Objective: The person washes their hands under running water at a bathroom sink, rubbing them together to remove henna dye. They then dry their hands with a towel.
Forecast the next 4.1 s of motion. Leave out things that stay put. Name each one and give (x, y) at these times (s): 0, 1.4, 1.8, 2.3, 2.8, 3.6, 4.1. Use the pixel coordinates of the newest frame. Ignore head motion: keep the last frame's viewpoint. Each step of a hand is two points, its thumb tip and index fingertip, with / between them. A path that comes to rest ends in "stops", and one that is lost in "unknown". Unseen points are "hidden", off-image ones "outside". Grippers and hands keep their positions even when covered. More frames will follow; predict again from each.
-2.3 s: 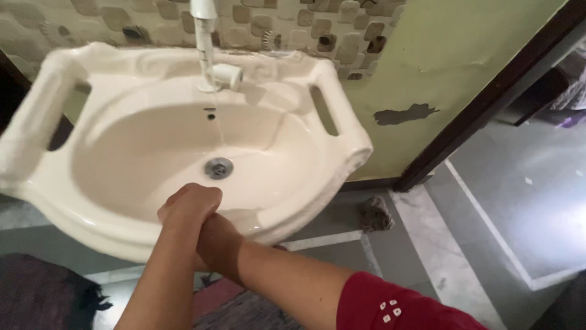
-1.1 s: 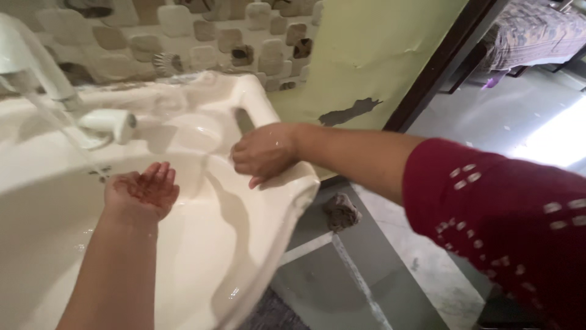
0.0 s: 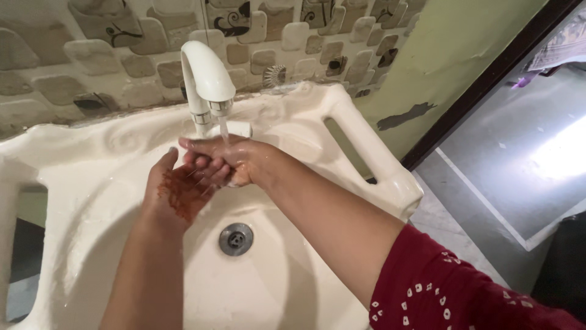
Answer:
left hand: (172, 151)/(197, 163) (196, 203)/(210, 190) (244, 210)/(264, 202) (268, 315)/(257, 321) (358, 267)/(344, 267) (246, 182)/(252, 175) (164, 157)/(194, 155)
right hand: (196, 141)/(185, 157) outside outside outside (331, 312)/(312, 298) (319, 214)/(311, 205) (193, 148)/(178, 160)

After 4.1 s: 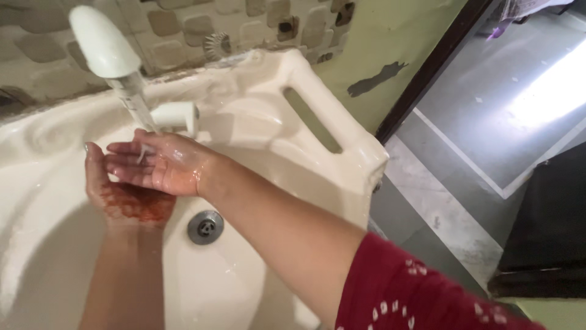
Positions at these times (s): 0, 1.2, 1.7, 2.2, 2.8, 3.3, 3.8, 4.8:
left hand: (98, 147)/(136, 142) (146, 101)/(162, 97) (180, 258)/(174, 266) outside outside outside outside (203, 145)/(230, 175)
right hand: (140, 135)/(125, 149) (184, 105)/(170, 101) (206, 326)/(213, 289) outside outside outside outside (241, 171)/(234, 177)

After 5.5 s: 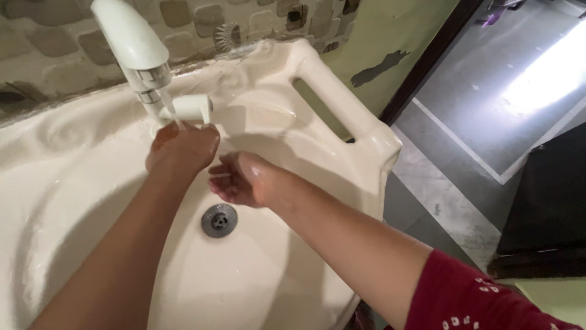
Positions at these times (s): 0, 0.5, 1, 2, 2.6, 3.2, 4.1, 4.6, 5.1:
left hand: (204, 145)/(199, 149) (151, 115)/(180, 132) (168, 122)/(185, 134) (160, 127)/(175, 135) (162, 128)/(177, 134) (47, 258)/(27, 246) outside outside (175, 100)/(183, 100)
right hand: (222, 161)/(213, 172) (178, 107)/(175, 125) (170, 111)/(161, 123) (181, 131)/(170, 132) (184, 132)/(178, 132) (136, 263)/(139, 265) outside outside (209, 94)/(200, 92)

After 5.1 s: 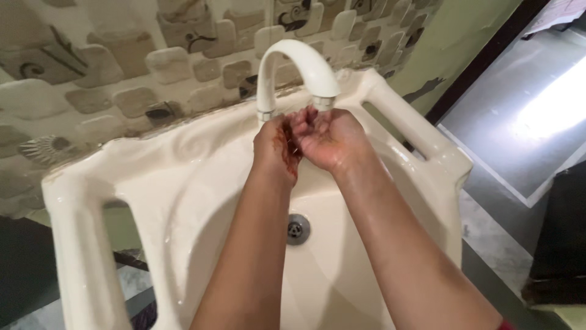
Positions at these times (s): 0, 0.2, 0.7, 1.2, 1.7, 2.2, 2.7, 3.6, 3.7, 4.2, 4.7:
left hand: (286, 118)/(292, 118) (290, 109)/(301, 111) (282, 127)/(295, 122) (305, 109)/(316, 115) (283, 108)/(298, 105) (203, 241)/(219, 230) (142, 219)/(148, 215) (280, 119)/(304, 114) (281, 119)/(304, 114) (201, 176)/(198, 169) (217, 196)/(163, 183)
right hand: (316, 114)/(311, 111) (307, 116)/(304, 111) (302, 119)/(301, 121) (306, 116)/(298, 123) (309, 111)/(300, 112) (230, 232)/(222, 240) (167, 204)/(158, 209) (320, 128)/(312, 124) (321, 127)/(313, 122) (230, 166)/(221, 172) (195, 189)/(200, 190)

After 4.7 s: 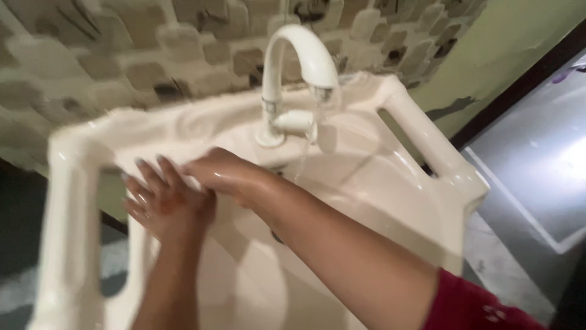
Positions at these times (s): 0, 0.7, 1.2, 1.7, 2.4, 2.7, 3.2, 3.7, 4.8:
left hand: (208, 177)/(158, 155) (200, 188)/(158, 154) (177, 137)/(187, 151) (187, 121)/(199, 129) (205, 120)/(215, 131) (217, 130)/(223, 137) (295, 122)/(309, 131) (271, 115)/(275, 131) (251, 166)/(254, 135)
right hand: (185, 166)/(193, 169) (177, 185)/(194, 184) (106, 243)/(134, 183) (157, 173)/(213, 144) (166, 149)/(211, 118) (221, 155)/(239, 133) (319, 119)/(303, 132) (304, 115)/(301, 114) (324, 126)/(319, 123)

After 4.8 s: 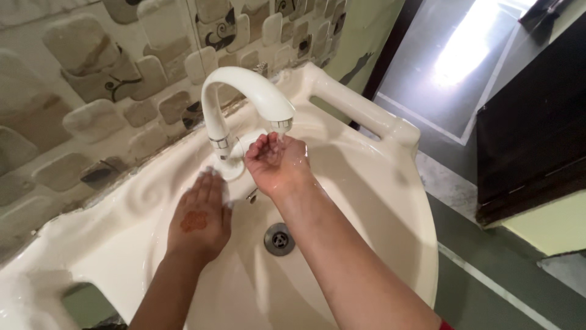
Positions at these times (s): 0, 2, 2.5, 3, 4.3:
left hand: (228, 207)/(216, 175) (194, 300)/(192, 288) outside/(231, 315) outside/(246, 310) (203, 125)/(239, 122)
right hand: (280, 140)/(276, 140) (253, 222)/(245, 236) (259, 134)/(257, 135) (285, 265)/(289, 267) (256, 154)/(257, 162)

